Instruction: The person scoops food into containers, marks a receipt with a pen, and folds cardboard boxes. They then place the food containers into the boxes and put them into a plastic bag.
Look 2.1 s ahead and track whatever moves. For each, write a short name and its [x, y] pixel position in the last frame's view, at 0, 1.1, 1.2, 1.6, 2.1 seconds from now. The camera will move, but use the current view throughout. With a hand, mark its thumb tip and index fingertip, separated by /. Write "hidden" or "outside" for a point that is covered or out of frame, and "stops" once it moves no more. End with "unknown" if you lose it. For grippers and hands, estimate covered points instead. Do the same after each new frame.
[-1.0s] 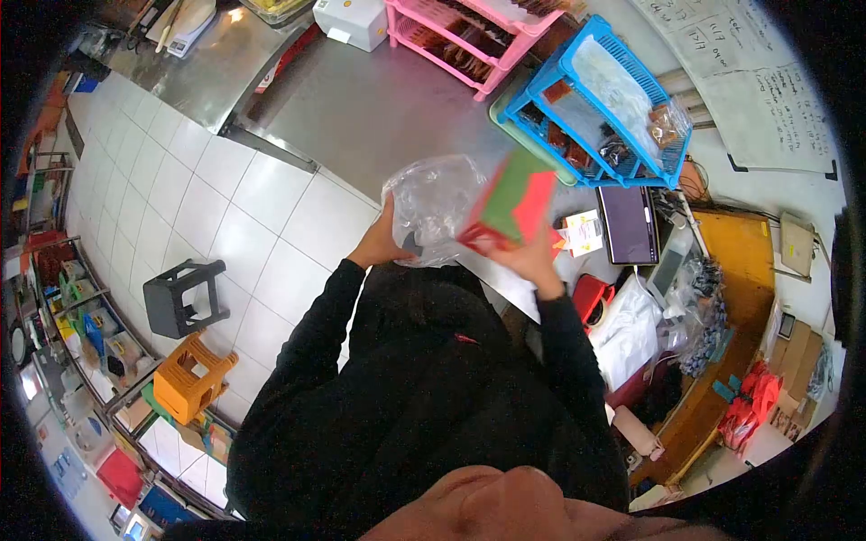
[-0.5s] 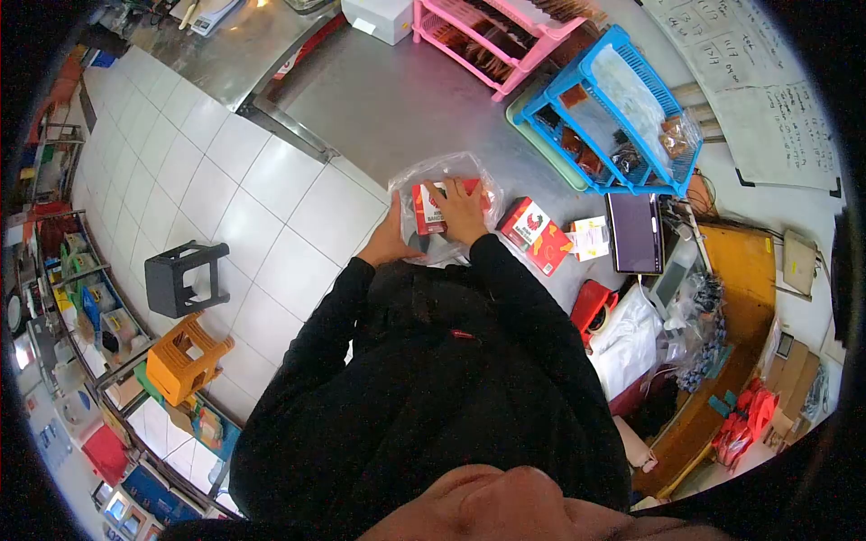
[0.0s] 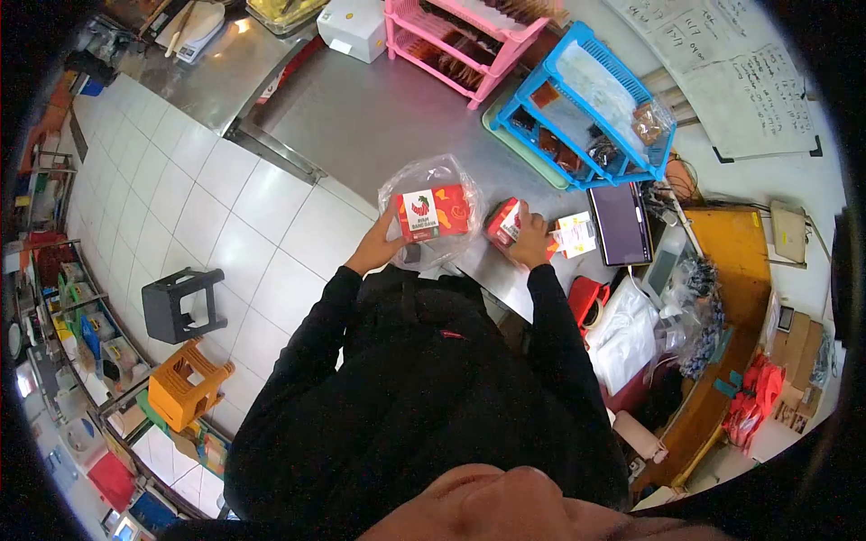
clear plastic bag: [432, 210] [447, 213] [446, 214] [450, 211] [428, 216]
red cardboard food box: [518, 230] [452, 209] [451, 210] [456, 206] [444, 216]
small white and yellow box: [574, 234] [578, 229] [570, 222] [432, 215] [433, 219]
left hand: [407, 239]/[393, 195] [428, 237]/[420, 199] [425, 238]/[419, 200] [410, 248]/[406, 188] [398, 255]/[373, 204]
right hand: [506, 247]/[529, 200] [556, 238]/[593, 208] [553, 232]/[585, 201] [443, 245]/[417, 186] [501, 190]/[533, 165]

